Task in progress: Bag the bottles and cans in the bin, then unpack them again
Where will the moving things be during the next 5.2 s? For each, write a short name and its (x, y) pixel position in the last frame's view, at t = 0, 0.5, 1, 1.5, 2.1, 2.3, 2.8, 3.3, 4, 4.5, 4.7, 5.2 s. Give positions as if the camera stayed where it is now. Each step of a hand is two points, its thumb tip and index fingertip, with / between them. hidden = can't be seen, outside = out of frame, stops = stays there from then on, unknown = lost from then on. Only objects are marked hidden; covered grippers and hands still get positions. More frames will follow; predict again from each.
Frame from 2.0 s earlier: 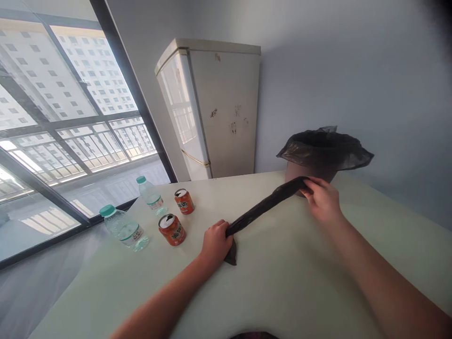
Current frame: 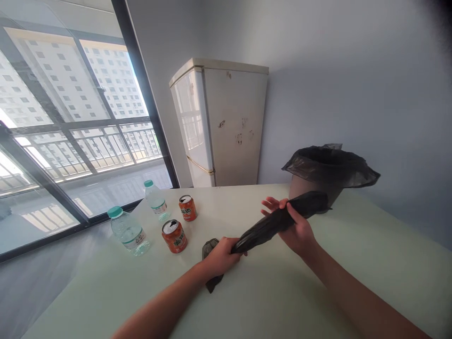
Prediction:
black plastic garbage bag: (263, 229) (269, 217) (270, 223) (248, 242) (247, 258) (247, 247) (243, 240) (247, 247) (254, 241) (252, 248) (252, 251) (260, 249)
left hand: (239, 258)/(246, 256) (246, 247)/(240, 252) (250, 259)/(244, 264) (246, 256)/(258, 264) (243, 270)/(253, 260) (236, 259)/(248, 251) (236, 247)/(241, 244) (246, 275)/(254, 268) (258, 265)/(243, 274) (258, 271)/(245, 278) (259, 275)/(244, 281) (259, 273)/(244, 284)
right hand: (286, 204)/(281, 210) (280, 204)/(270, 197) (271, 207)/(265, 202) (270, 217)/(256, 211) (263, 223)/(251, 218) (264, 228)/(256, 211) (252, 241)/(232, 235) (249, 228)/(239, 230) (240, 243)/(230, 247) (252, 224)/(245, 229) (264, 213)/(261, 221) (283, 200)/(277, 208)

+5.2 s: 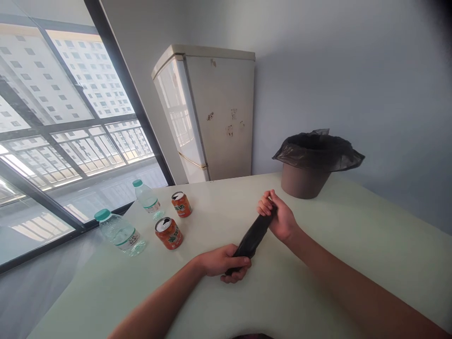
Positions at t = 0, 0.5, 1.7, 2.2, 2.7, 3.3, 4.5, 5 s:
black plastic garbage bag: (252, 238) (240, 225) (244, 234) (242, 249) (239, 240) (238, 227) (236, 219) (236, 219)
left hand: (251, 261)/(238, 272) (245, 242)/(242, 253) (241, 238)/(248, 241) (236, 233)/(251, 239) (238, 242)/(246, 236) (241, 236)/(240, 223) (225, 220)/(226, 216) (225, 220)/(224, 217)
right hand: (272, 188)/(267, 197) (241, 221)/(234, 218) (241, 220)/(237, 214) (244, 228)/(233, 226) (246, 230)/(234, 219) (242, 216)/(242, 215) (247, 213)/(243, 207) (247, 215)/(246, 210)

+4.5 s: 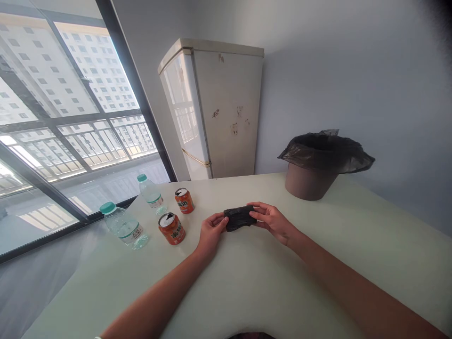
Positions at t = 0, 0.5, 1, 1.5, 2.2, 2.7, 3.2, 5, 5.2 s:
black plastic garbage bag: (239, 218) (239, 218) (238, 219) (240, 224) (241, 227) (240, 228) (237, 228) hidden (351, 282)
left hand: (229, 217)/(229, 214) (228, 218)/(227, 215) (228, 219)/(226, 218) (232, 221)/(229, 220) (230, 223)/(227, 222) (229, 220)/(225, 223) (218, 214)/(218, 220) (221, 220)/(222, 225) (224, 220)/(223, 231)
right hand: (251, 211)/(247, 205) (251, 214)/(250, 209) (251, 213)/(248, 207) (243, 232)/(236, 214) (242, 236)/(235, 215) (240, 238)/(229, 222) (234, 242)/(225, 221) unknown

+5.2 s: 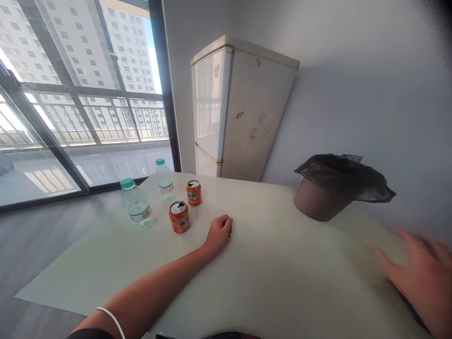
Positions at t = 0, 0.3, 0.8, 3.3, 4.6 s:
brown bin with black liner: (331, 187) (331, 187) hidden (249, 204) (249, 204)
clear bottle with teal cap: (138, 205) (138, 205) (138, 205) (328, 121) (241, 180)
left hand: (232, 219)/(229, 229) (254, 267)/(239, 266) (251, 274)/(237, 277) (251, 270)/(231, 258) (253, 271)/(232, 258)

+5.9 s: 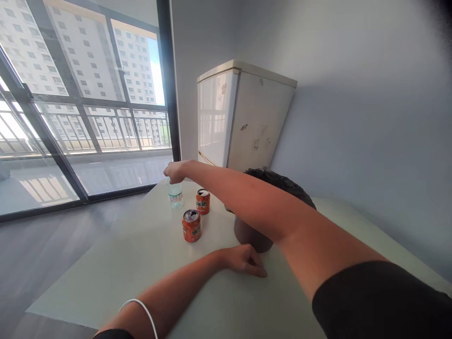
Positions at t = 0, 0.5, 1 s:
clear bottle with teal cap: (175, 191) (198, 134) (333, 152)
right hand: (173, 177)/(175, 176) (214, 124)/(215, 116) (374, 160)/(388, 137)

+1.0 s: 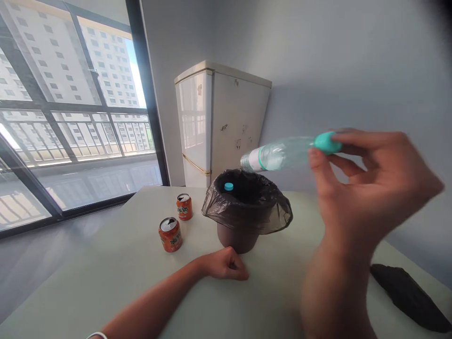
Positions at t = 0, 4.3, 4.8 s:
clear bottle with teal cap: (286, 153) (273, 218) (273, 218)
right hand: (322, 160)/(328, 137) (188, 232)/(182, 235) (182, 236)/(176, 237)

